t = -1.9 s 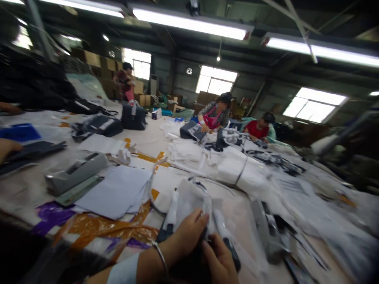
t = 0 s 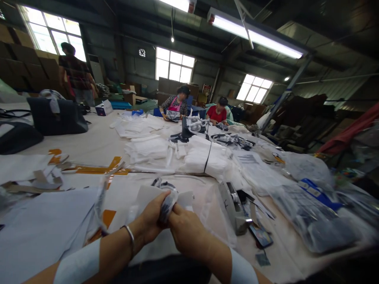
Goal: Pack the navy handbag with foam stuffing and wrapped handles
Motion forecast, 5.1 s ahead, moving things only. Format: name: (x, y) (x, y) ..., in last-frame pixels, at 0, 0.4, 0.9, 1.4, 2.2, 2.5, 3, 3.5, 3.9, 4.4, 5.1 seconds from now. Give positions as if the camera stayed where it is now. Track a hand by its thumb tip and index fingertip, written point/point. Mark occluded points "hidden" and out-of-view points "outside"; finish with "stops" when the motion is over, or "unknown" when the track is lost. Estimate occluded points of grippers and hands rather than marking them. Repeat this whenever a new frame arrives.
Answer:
navy handbag with white foam wrapping: (163, 256) (163, 256) (163, 256) (163, 256) (163, 256) (163, 256) (163, 256) (163, 256) (163, 256) (163, 256) (160, 265)
coiled strap in translucent wrap: (168, 207) (169, 207) (172, 209) (173, 209) (172, 203) (170, 204) (176, 209) (177, 200) (176, 203) (176, 206) (176, 209)
left hand: (171, 192)/(174, 202) (169, 193)/(174, 206) (174, 205)/(177, 207) (174, 209)/(178, 203) (167, 205)/(171, 204) (165, 204)/(171, 208) (174, 212)/(176, 215) (174, 196)/(175, 199) (181, 200)/(178, 202) (179, 218)/(178, 217) (182, 206)/(179, 210)
right hand: (173, 225)/(164, 220) (173, 219)/(166, 225) (181, 213)/(179, 218) (171, 219)/(167, 209) (167, 215)/(167, 207) (167, 216)/(166, 216) (177, 218)/(177, 221) (182, 209)/(179, 204) (181, 214)/(176, 211) (177, 209)/(178, 211) (188, 213)/(195, 220)

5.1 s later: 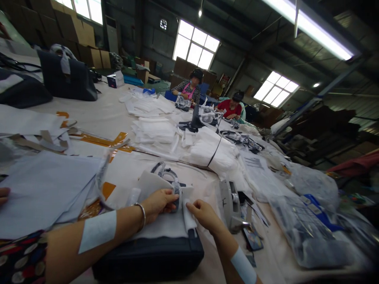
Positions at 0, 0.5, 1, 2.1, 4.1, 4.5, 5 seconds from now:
navy handbag with white foam wrapping: (152, 245) (152, 242) (147, 244) (154, 246) (148, 228) (153, 234) (153, 237)
coiled strap in translucent wrap: (176, 197) (175, 197) (173, 198) (175, 197) (170, 203) stops
thin gray-brown strip: hidden hidden hidden hidden (94, 153) (123, 160) (118, 151)
left hand: (183, 196)/(178, 198) (182, 200)/(177, 201) (180, 206)/(178, 202) (178, 199)/(171, 204) (93, 159)/(91, 161) (127, 170)/(118, 171) (124, 159)/(123, 161)
right hand: (187, 203)/(192, 211) (189, 200)/(187, 199) (177, 201)/(180, 201) (173, 203)/(169, 202) (171, 202)/(168, 205) (174, 203)/(169, 206) (175, 203)/(171, 206)

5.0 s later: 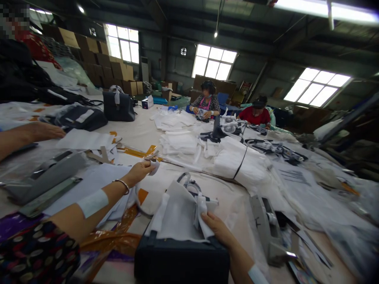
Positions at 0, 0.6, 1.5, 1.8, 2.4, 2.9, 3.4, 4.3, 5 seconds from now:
thin gray-brown strip: (152, 161) (149, 163) (153, 175) (153, 179) (160, 186) stops

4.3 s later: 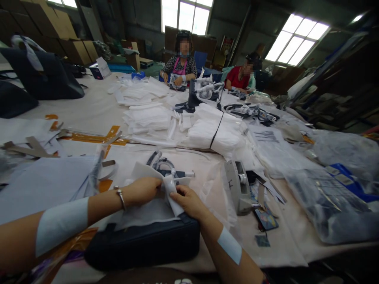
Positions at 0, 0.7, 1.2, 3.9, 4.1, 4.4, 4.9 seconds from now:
right hand: (171, 194)/(170, 193) (174, 189)/(172, 193) (180, 187)/(173, 189) (171, 190)/(170, 196) unknown

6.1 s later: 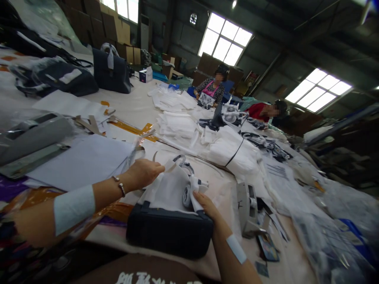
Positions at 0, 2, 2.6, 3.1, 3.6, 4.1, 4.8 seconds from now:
coiled strap in translucent wrap: (187, 196) (191, 199) (190, 198) (191, 199) (193, 190) (191, 191) (192, 193)
left hand: (159, 172)/(160, 173) (189, 195)/(190, 194) (187, 199)/(180, 196) (195, 194)/(190, 190) (202, 198)/(194, 192) (199, 197)/(193, 193) (198, 199)/(194, 193)
right hand: (195, 192)/(189, 196) (198, 193)/(194, 194) (198, 193)/(197, 189) (199, 193)/(198, 188) (200, 191)/(201, 195) (203, 192)/(202, 195) (202, 196)/(201, 197)

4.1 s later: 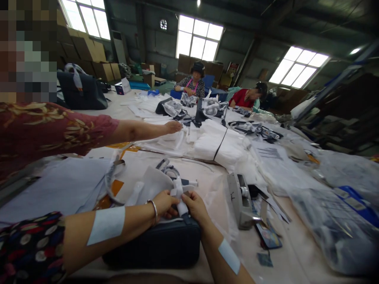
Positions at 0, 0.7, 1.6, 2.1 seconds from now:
left hand: (182, 200)/(177, 197) (181, 202)/(178, 197) (177, 202)/(177, 199) (174, 201)/(176, 196)

